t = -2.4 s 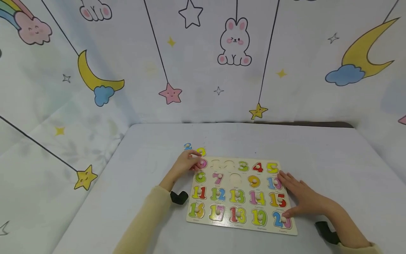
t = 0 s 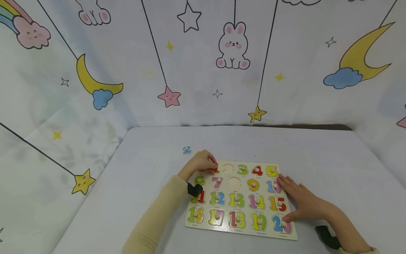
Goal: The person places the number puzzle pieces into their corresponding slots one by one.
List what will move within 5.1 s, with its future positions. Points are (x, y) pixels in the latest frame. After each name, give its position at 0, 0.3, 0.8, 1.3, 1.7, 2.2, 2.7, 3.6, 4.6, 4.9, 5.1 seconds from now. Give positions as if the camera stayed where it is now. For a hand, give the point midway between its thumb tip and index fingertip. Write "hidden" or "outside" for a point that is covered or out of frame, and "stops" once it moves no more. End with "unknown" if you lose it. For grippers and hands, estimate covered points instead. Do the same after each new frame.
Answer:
blue number 2 puzzle piece: (187, 150) (187, 150) (188, 149) (188, 149) (189, 149) (230, 166) stops
yellow number 8 puzzle piece: (200, 155) (200, 155) (200, 155) (200, 155) (200, 155) (200, 155) (200, 155) (201, 155) (228, 161) (237, 179) (238, 182)
left hand: (218, 167) (218, 168) (191, 145) (188, 149) (191, 148) (232, 163) (233, 167) (204, 149) (229, 161) (239, 178) (239, 181)

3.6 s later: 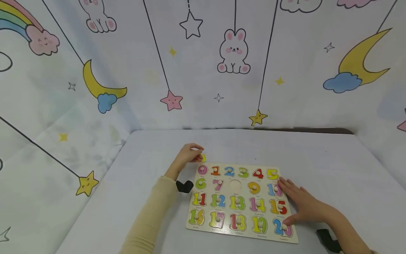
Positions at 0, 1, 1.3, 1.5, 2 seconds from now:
yellow number 8 puzzle piece: (202, 157) (229, 164) (238, 181) (239, 184) (238, 185)
left hand: (205, 152) (229, 163) (239, 180) (239, 183) (240, 185)

